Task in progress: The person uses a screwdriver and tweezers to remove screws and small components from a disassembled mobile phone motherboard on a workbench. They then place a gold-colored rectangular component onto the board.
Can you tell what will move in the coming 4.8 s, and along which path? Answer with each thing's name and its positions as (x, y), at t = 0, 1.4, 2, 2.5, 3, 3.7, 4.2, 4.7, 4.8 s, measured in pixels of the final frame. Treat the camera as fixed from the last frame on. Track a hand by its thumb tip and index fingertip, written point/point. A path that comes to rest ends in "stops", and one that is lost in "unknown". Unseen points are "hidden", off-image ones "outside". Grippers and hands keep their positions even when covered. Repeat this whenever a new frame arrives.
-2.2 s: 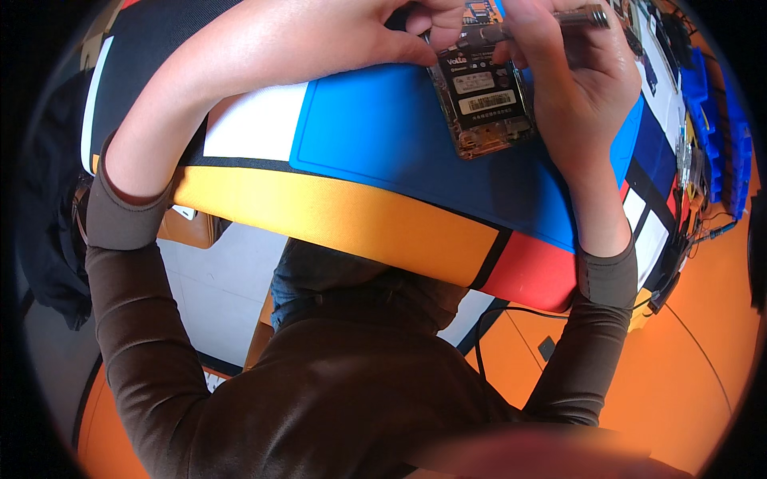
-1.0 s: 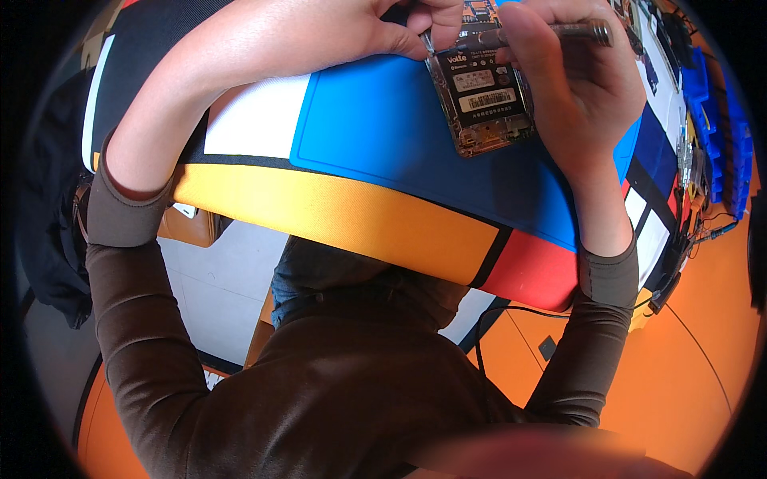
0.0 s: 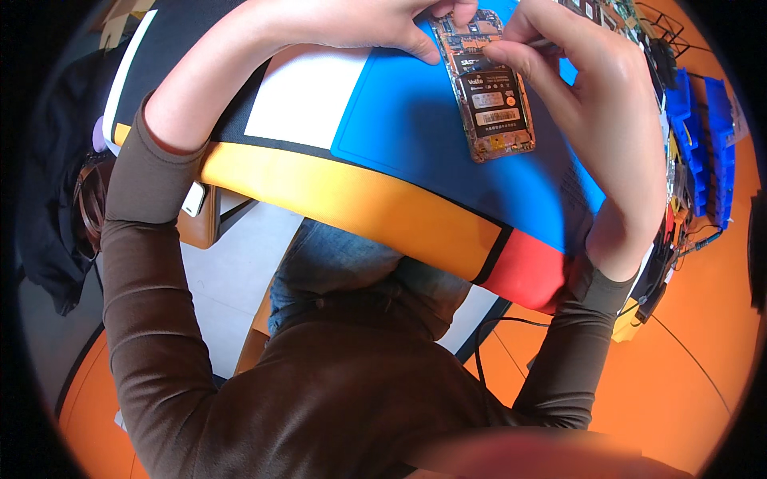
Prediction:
metal precision screwdriver: (527, 47) (526, 58) (531, 60) (532, 62) (536, 56) (538, 67) hidden hidden hidden
left hand: (430, 62)/(443, 24) (433, 52)/outside (436, 51)/outside (433, 50)/outside (436, 51)/outside (440, 55)/(457, 2) (441, 54)/(459, 1) (442, 58)/(463, 4) (438, 58)/(467, 5)
right hand: (509, 57)/(529, 52) (513, 62)/(539, 59) (523, 69)/(545, 68) (523, 72)/(536, 64) (520, 69)/(543, 55) (507, 62)/(548, 64) (519, 60)/(561, 69) (517, 76)/(554, 81) (506, 71)/(549, 81)

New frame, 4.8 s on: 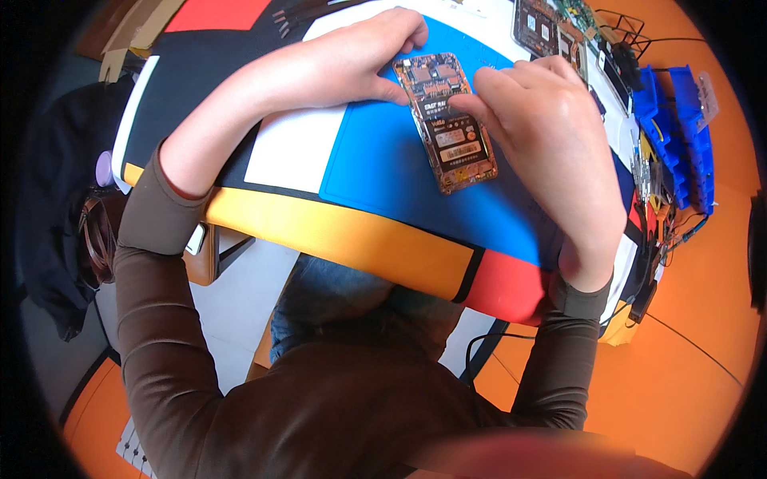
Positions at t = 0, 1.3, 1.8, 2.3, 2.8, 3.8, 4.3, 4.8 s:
metal precision screwdriver: hidden hidden (554, 61) (581, 165) (566, 158) (557, 180) (558, 179) (570, 175)
gold rectangular phone battery: hidden hidden outside outside outside outside outside (387, 82)
left hand: (409, 96)/(432, 43) (412, 97)/(426, 45) (387, 98)/(407, 55) (398, 77)/(400, 51) (395, 4)/outside outside (381, 7)/outside (392, 103)/(387, 70)
right hand: (466, 104)/(505, 108) (468, 108)/(483, 98) (517, 49)/(522, 63) (556, 137)/(551, 143) (538, 112)/(538, 109) (536, 112)/(538, 107) (539, 116)/(540, 111) (649, 174)/(653, 160)

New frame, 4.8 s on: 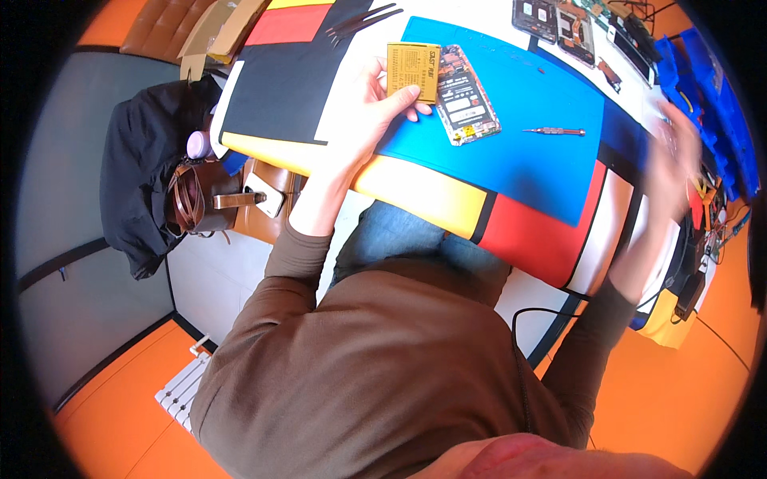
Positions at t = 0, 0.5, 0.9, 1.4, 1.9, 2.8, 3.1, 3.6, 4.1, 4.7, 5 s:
gold rectangular phone battery: (412, 73) (417, 82) (423, 87) (404, 74) (403, 78) (429, 135) (467, 103) stops
left hand: (417, 87)/(413, 65) (420, 98)/(414, 80) (425, 103)/(419, 83) (410, 92)/(392, 53) (410, 92)/(386, 53) (426, 114)/(422, 108) (417, 98)/(426, 90) (407, 72)/(405, 56) (423, 78)/(417, 48) (454, 115)/(430, 49) (454, 115)/(432, 49)
right hand: (662, 131)/(664, 117) (570, 381)/(567, 385) (530, 321)/(527, 319) (633, 390)/(633, 388) (647, 371)/(649, 369) (461, 171)/(448, 142) (492, 128)/(485, 107) (493, 122)/(481, 101) (496, 125)/(480, 101) (487, 132)/(480, 108) (484, 130)/(485, 100)

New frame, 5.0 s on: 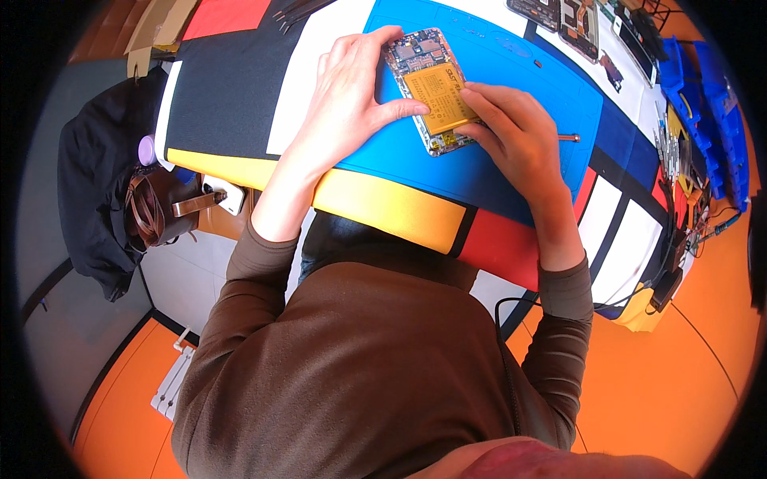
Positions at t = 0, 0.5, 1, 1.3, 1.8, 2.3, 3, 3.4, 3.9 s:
left hand: (425, 111)/(400, 32) (421, 112)/(404, 34) (422, 110)/(405, 34) (424, 112)/(406, 34) (424, 111)/(407, 36) (423, 105)/(410, 35) (425, 119)/(412, 35) stops
right hand: (460, 129)/(465, 97) (460, 130)/(471, 94) (460, 128)/(469, 90) (460, 128)/(456, 96) (464, 121)/(456, 97) (462, 126)/(456, 95) (464, 119)/(458, 80) (469, 110)/(460, 82) (466, 108)/(461, 80)

